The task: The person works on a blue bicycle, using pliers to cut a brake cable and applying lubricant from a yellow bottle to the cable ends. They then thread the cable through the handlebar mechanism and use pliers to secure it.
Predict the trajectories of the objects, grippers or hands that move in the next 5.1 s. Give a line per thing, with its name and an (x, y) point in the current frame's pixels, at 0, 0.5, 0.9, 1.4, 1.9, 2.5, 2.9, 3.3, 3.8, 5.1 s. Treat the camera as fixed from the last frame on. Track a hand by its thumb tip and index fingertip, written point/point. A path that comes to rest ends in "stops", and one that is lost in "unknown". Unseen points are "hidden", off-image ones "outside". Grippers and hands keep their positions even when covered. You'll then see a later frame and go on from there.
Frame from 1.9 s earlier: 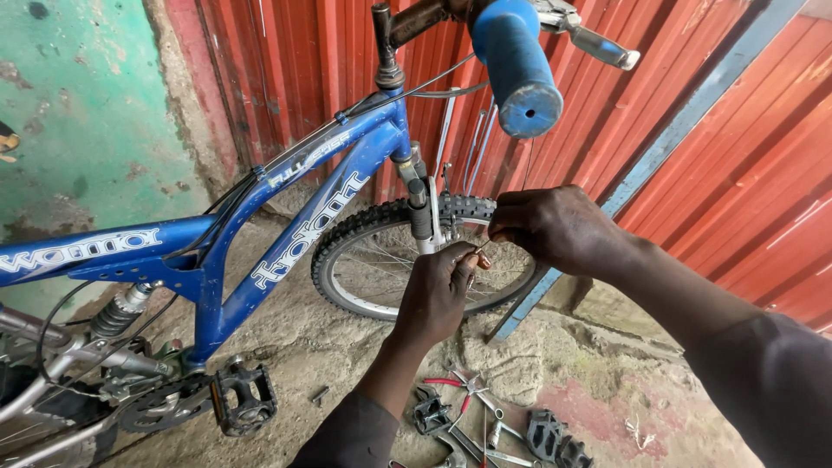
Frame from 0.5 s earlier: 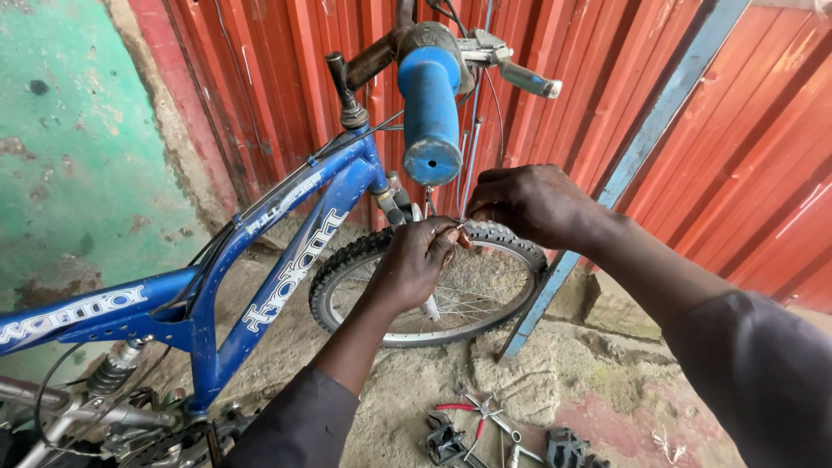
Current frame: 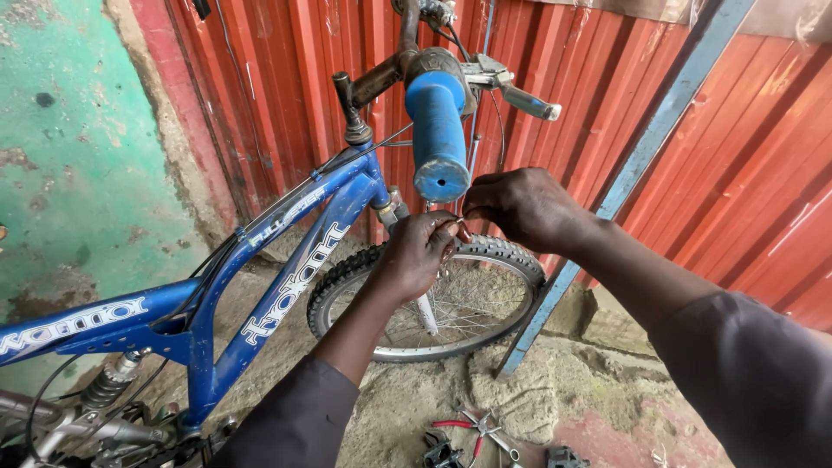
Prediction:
black cable housing: (454, 224) (388, 313) (387, 311) (419, 312) (484, 232) (513, 229) (498, 232) (386, 313) (372, 290) (388, 308)
thin steel brake cable: (464, 216) (461, 207) (491, 122) (484, 128) (491, 137) (513, 137) (505, 139) (506, 127) (461, 211) (462, 220)
left hand: (455, 222)/(461, 246) (455, 208)/(460, 233) (453, 194)/(449, 232) (450, 216)/(463, 241) (483, 237)/(506, 239) (522, 234)/(538, 262) (501, 236)/(520, 257) (481, 224)/(491, 242) (451, 224)/(458, 225) (458, 240)/(467, 230)
right hand: (468, 214)/(466, 214) (461, 203)/(465, 201) (469, 186)/(475, 191) (477, 194)/(496, 194) (487, 214)/(487, 215) (522, 214)/(514, 206) (508, 211)/(498, 207) (495, 193)/(490, 193) (489, 182)/(494, 185) (457, 203)/(487, 204)

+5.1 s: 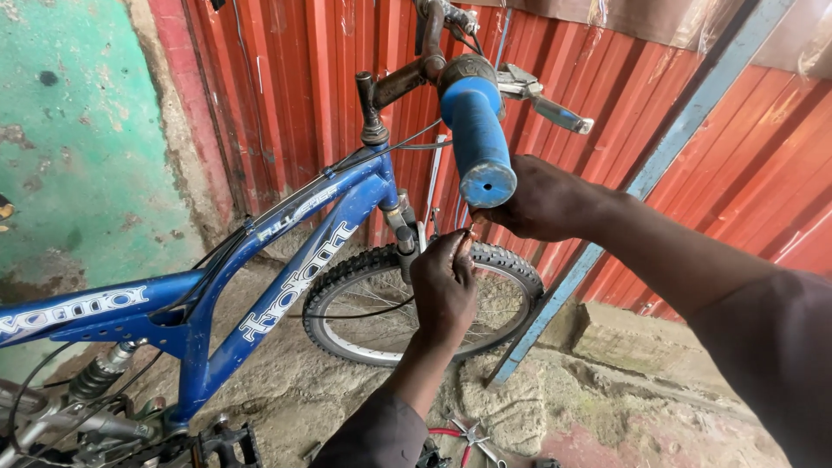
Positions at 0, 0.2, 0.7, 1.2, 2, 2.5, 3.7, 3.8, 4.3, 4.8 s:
black cable housing: (383, 311) (372, 316) (361, 331) (455, 226) (446, 326) (379, 306) (445, 300) stops
left hand: (464, 245)/(473, 235) (455, 244)/(462, 229) (454, 233)/(463, 227) (448, 237)/(460, 221) (460, 244)/(481, 260) (460, 242)/(464, 229) outside outside outside outside
right hand: (468, 207)/(497, 210) (457, 205)/(490, 212) (462, 204)/(502, 213) (466, 203)/(505, 214) (465, 218)/(474, 220) (455, 214)/(471, 203) outside outside outside outside

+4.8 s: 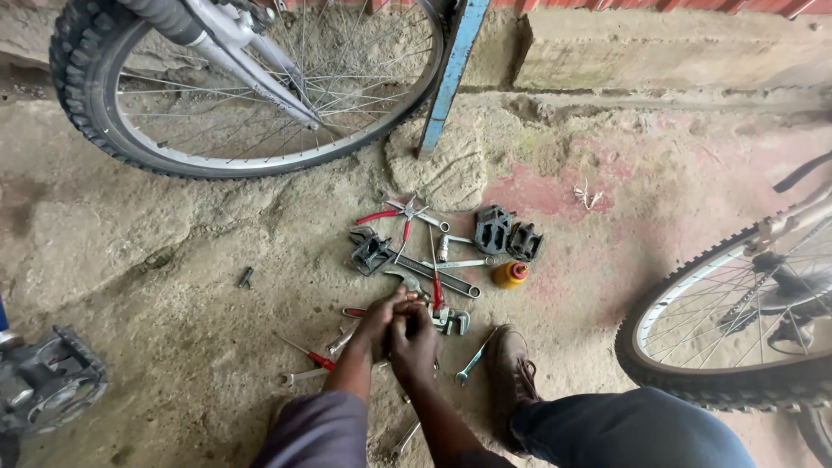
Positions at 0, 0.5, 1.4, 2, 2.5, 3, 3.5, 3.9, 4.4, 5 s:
black cable housing: (320, 56) (320, 56) (320, 56) (320, 56) (320, 56) (320, 56) (320, 56) (320, 56) (245, 8) outside
red-handled pliers: (399, 217) (399, 217) (399, 217) (399, 217) (399, 217) (399, 216) (394, 212) (293, 192) outside outside
dirty brown rag: (411, 307) (406, 297) (417, 298) (382, 284) (367, 316) (396, 326) stops
left hand: (406, 294)/(412, 300) (413, 291)/(391, 278) (421, 297)/(421, 301) (370, 279)/(379, 278) (366, 299)/(363, 322) (373, 298)/(370, 310) unknown
right hand: (406, 316)/(403, 309) (410, 292)/(406, 290) (438, 266)/(440, 277) (379, 290)/(382, 283) (411, 247)/(417, 250) (393, 226)/(394, 234) (401, 221)/(397, 219) (314, 214)/(319, 210) (84, 25)/(98, 5) outside

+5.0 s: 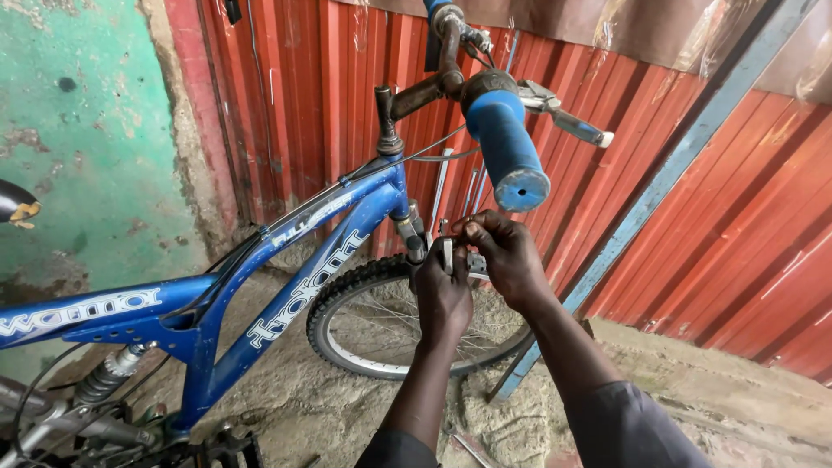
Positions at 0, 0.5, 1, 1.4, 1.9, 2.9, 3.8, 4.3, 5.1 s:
black cable housing: (458, 254) (442, 348) (458, 346) (552, 322) (552, 323) (542, 319) (537, 319) (542, 324) (496, 289)
red-handled pliers: (449, 259) (445, 257) (422, 273) (576, 405) outside (620, 455) (614, 466) outside (623, 437)
left hand: (459, 249)/(461, 242) (467, 254)/(472, 274) (424, 231)/(442, 239) (568, 357)/(570, 329) outside/(700, 466) (597, 404)/(592, 394) (619, 424)/(615, 419) (623, 431)/(619, 426) (555, 375)/(555, 381)
right hand: (465, 221)/(455, 229) (466, 218)/(461, 238) (525, 441)/(517, 422) (647, 448)/(643, 437) (634, 449)/(623, 461) (564, 439)/(544, 403) (553, 448)/(528, 442) (557, 455)/(521, 431) outside

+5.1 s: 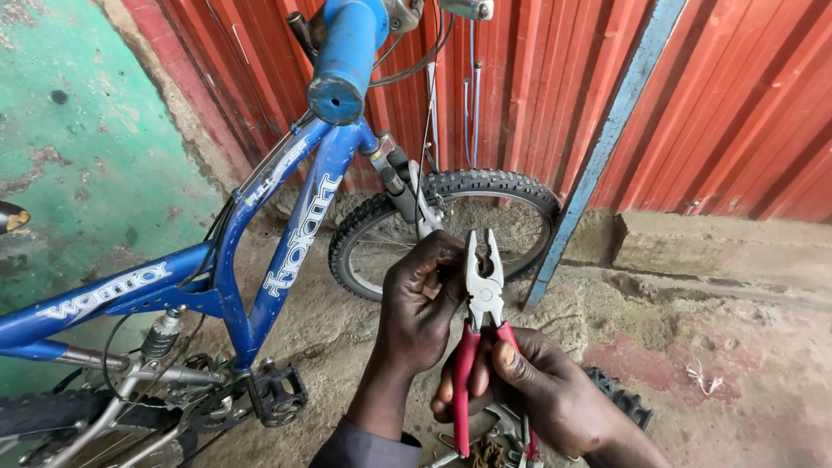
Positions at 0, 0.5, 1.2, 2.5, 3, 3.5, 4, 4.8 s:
black cable housing: (419, 195) (426, 201) (434, 205) (403, 204) (397, 207) (399, 207) (400, 194) (398, 197)
red-handled pliers: (485, 306) (482, 301) (483, 314) (463, 322) (467, 321) (477, 322) (485, 304) (482, 309)
left hand: (470, 265)/(477, 271) (461, 270)/(471, 269) (466, 274)/(478, 280) (446, 281)/(459, 289) (445, 283)/(453, 293) (454, 285)/(463, 285) (434, 272)/(453, 273) (441, 272)/(454, 278)
right hand: (498, 353)/(478, 394) (511, 367)/(483, 397) (519, 370)/(457, 379) (504, 365)/(436, 399) (500, 366)/(473, 415) (495, 357)/(496, 411) (499, 356)/(494, 400) (505, 362)/(457, 384)

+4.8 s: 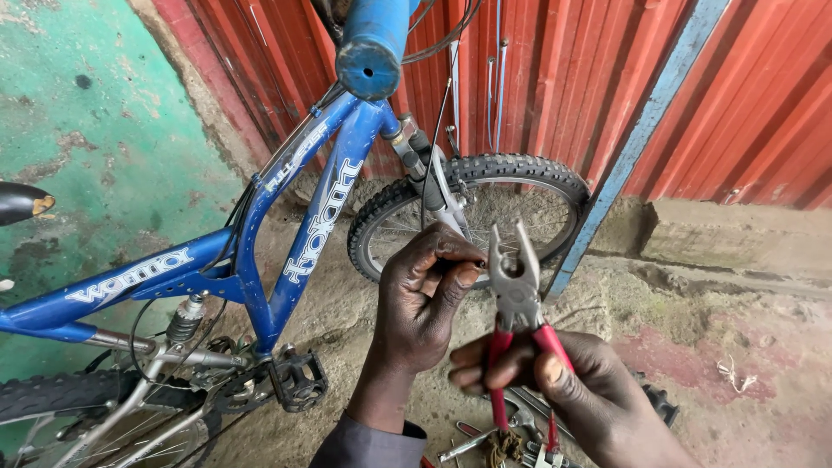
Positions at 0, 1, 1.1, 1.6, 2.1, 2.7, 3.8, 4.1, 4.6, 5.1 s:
black cable housing: (425, 182) (429, 183) (418, 189) (414, 190) (406, 187) (409, 189) (370, 186) (332, 186) (317, 181) (323, 185)
red-handled pliers: (517, 306) (501, 327) (501, 325) (505, 326) (501, 325) (498, 329) (531, 317) (520, 307) (509, 314) (510, 315)
left hand: (472, 264)/(485, 270) (475, 283)/(492, 291) (477, 282)/(497, 288) (476, 284)/(495, 289) (471, 285)/(489, 295) (471, 285)/(486, 296) (434, 264)/(457, 265) (431, 258)/(448, 260) stops
right hand: (544, 365)/(488, 385) (553, 370)/(488, 418) (550, 368)/(484, 417) (558, 372)/(488, 412) (555, 373)/(485, 410) (548, 371)/(482, 420) (544, 356)/(540, 388) (527, 354)/(522, 357) (523, 361)/(531, 384) (522, 362)/(545, 392)

